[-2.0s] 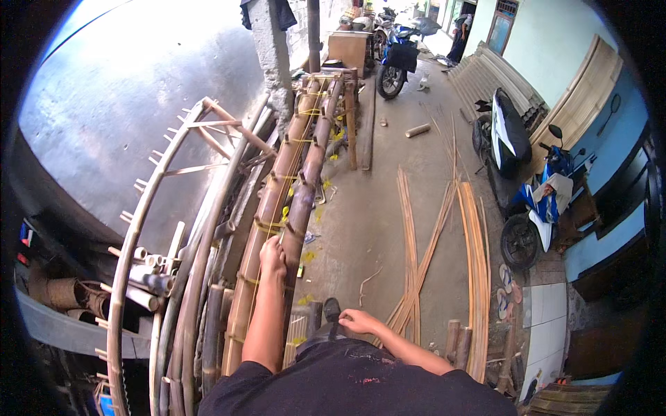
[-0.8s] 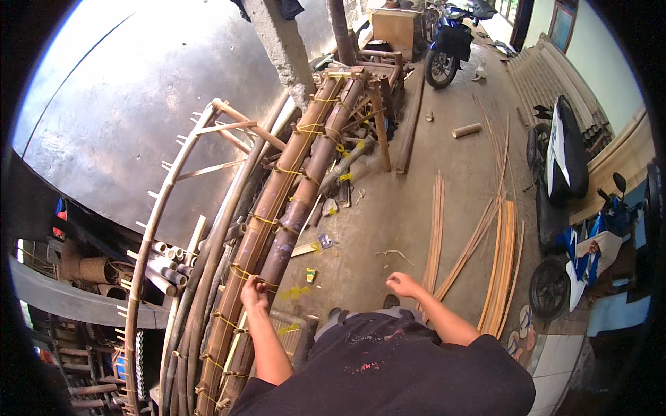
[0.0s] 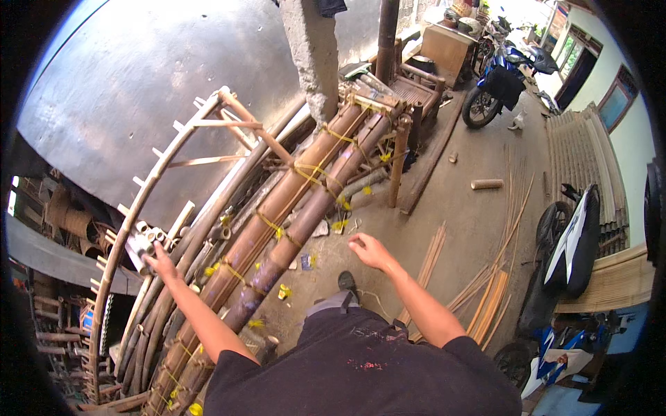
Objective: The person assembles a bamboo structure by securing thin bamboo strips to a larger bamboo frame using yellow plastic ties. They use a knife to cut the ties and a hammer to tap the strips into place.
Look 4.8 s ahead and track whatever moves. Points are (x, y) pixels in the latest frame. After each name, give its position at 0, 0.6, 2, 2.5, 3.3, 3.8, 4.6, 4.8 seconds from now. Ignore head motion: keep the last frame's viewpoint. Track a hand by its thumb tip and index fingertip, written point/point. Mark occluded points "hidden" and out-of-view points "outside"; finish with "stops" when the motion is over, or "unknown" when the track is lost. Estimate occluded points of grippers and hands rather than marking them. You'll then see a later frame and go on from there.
large knife with dark handle: hidden hidden (377, 84) (377, 84) (368, 106) (375, 93) stops
yellow plastic tie: (371, 106) (371, 106) (371, 106) (362, 105) (352, 76) (328, 114) (356, 109) (357, 111)
yellow plastic tie: (321, 180) (313, 188) (308, 171) stops
left hand: (152, 244)/(142, 255) (254, 194)/(254, 188) (362, 130)/(357, 128) (364, 128)/(359, 126) (334, 92)/(336, 95) (290, 133)/(289, 143) (339, 114)/(338, 121) (340, 115)/(337, 122)
right hand: (349, 244)/(349, 240) (286, 142)/(287, 148) (389, 125)/(383, 115) (386, 123)/(375, 118) (384, 124)/(383, 115) (387, 101)/(390, 103) (404, 92)/(396, 86) (402, 93)/(393, 88)

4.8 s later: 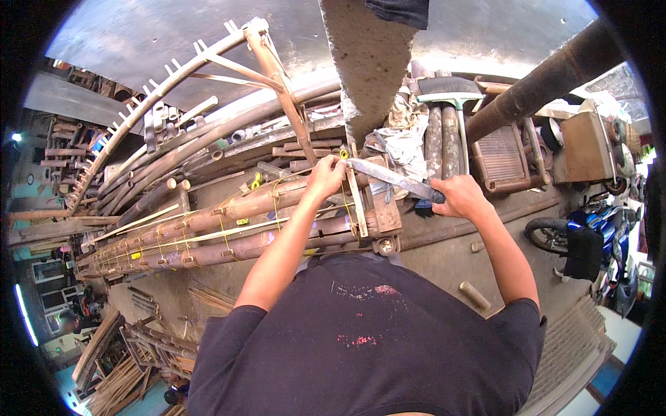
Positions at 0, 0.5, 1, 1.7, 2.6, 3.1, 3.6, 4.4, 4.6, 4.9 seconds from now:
large knife with dark handle: (396, 179) (391, 179) (394, 182) (389, 183) (384, 181) (384, 180) (401, 197) (398, 201) (396, 202) (392, 203)
left hand: (343, 162)/(340, 162) (342, 165)/(339, 167) (351, 175)/(342, 162) (355, 182)/(337, 171) (356, 185)/(338, 173) (357, 183)/(339, 172) (349, 183)/(339, 165) (335, 174)/(336, 174) stops
right hand: (437, 208)/(438, 189) (427, 204)/(432, 190) (429, 208)/(434, 194) (421, 210)/(427, 199) (417, 212)/(421, 198) (417, 211)/(419, 196) (435, 225)/(438, 207) (424, 236)/(432, 219) (420, 236)/(428, 219) (416, 235)/(424, 219)

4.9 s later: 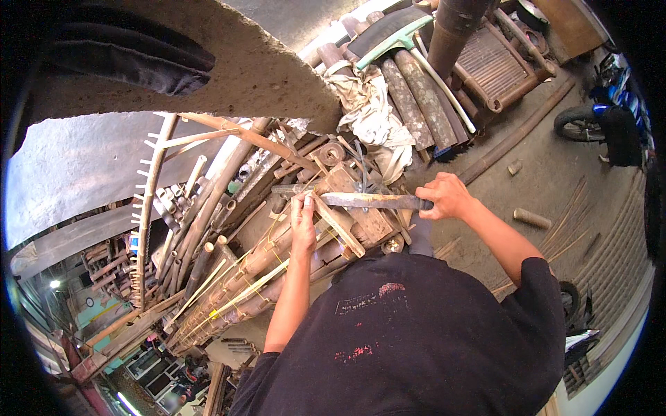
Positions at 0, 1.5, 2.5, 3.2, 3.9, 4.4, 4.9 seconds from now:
large knife with dark handle: (377, 201) (334, 160) (363, 184) (360, 181) (357, 189) (358, 176) (366, 193)
left hand: (308, 198)/(314, 195) (341, 209)/(326, 207) (349, 210)/(343, 210) (350, 213)/(339, 214) (349, 208)/(341, 212) (316, 180)/(320, 177) (320, 182)/(319, 181)
right hand: (422, 215)/(424, 195) (386, 203)/(379, 170) (407, 203)/(398, 188) (403, 204)/(395, 189) (405, 207)/(397, 189) (400, 225)/(399, 191) (414, 222)/(408, 194)

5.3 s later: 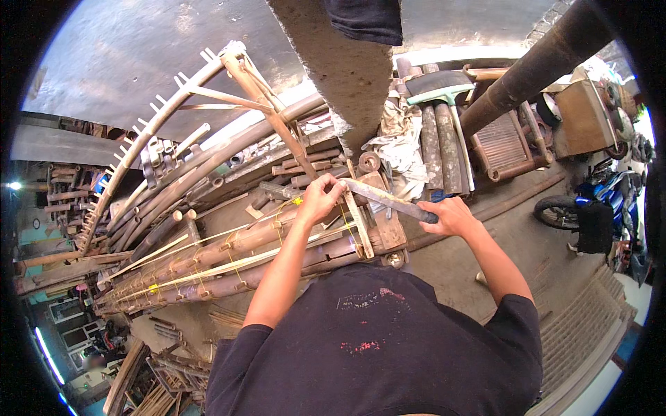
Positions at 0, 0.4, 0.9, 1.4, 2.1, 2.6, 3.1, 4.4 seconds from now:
large knife with dark handle: (387, 200) (398, 180) (376, 172) (374, 175) (375, 173) (389, 200) (401, 211) (373, 187)
left hand: (343, 186)/(340, 189) (345, 184)/(339, 189) (350, 181)/(352, 186) (354, 180)/(349, 190) (362, 215)/(329, 194) stops
right hand: (424, 224)/(422, 205) (415, 226)/(422, 199) (358, 242)/(373, 225) (362, 238)/(373, 227) (363, 236)/(372, 222) (419, 244)/(417, 213) (438, 243)/(431, 217) (402, 234)/(394, 211)

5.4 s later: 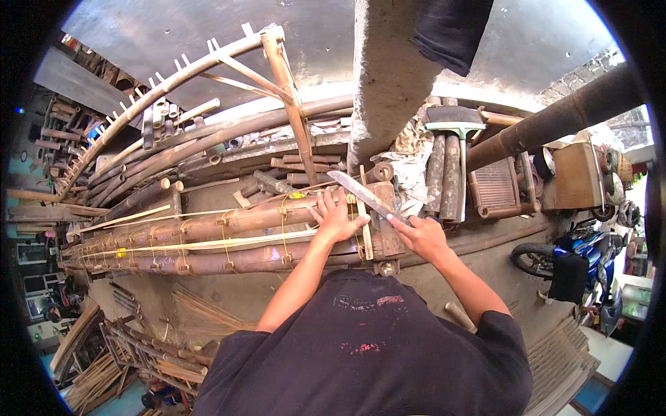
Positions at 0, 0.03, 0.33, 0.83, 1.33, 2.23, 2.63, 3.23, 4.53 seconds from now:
large knife with dark handle: (368, 199) (369, 197) (375, 191) (406, 233) (391, 248) (400, 241) (389, 229) (390, 211) (390, 194)
left hand: (369, 221)/(338, 189) (369, 220)/(338, 188) (370, 216)/(339, 184) (346, 224)/(338, 203) (352, 225)/(349, 220) (347, 225)/(344, 215) (349, 224)/(348, 215) (350, 188)/(352, 181) (350, 193)/(349, 179)
right hand: (405, 229)/(400, 214) (405, 231)/(399, 216) (405, 228)/(399, 212) (411, 271)/(416, 251) (379, 290)/(391, 273) (393, 275)/(405, 256) (389, 267)/(397, 246) (387, 253)/(394, 232) (392, 239)/(396, 219)

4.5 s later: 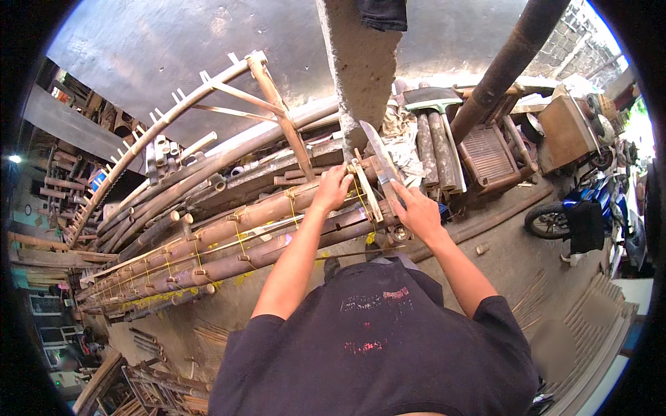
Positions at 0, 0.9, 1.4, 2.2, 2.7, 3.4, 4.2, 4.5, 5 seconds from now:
large knife with dark handle: (384, 163) (390, 181) (390, 181) (390, 181) (390, 181) (381, 173) (383, 171) (427, 155) (421, 144)
yellow plastic tie: (295, 213) (295, 213) (295, 213) (301, 235) (296, 216) stops
left hand: (349, 177)/(346, 166) (358, 204)/(357, 197) (293, 228)/(292, 218) (305, 223)/(304, 220) (296, 216)/(294, 209) (356, 206)/(353, 203) (354, 209)/(350, 204) stops
right hand: (396, 204)/(394, 184) (370, 225)/(375, 214) (313, 245)/(316, 233) (292, 261)/(300, 265) (339, 232)/(351, 218) (391, 206)/(400, 190) (395, 204)/(403, 188) (422, 182)/(431, 169) (409, 167)/(417, 154)

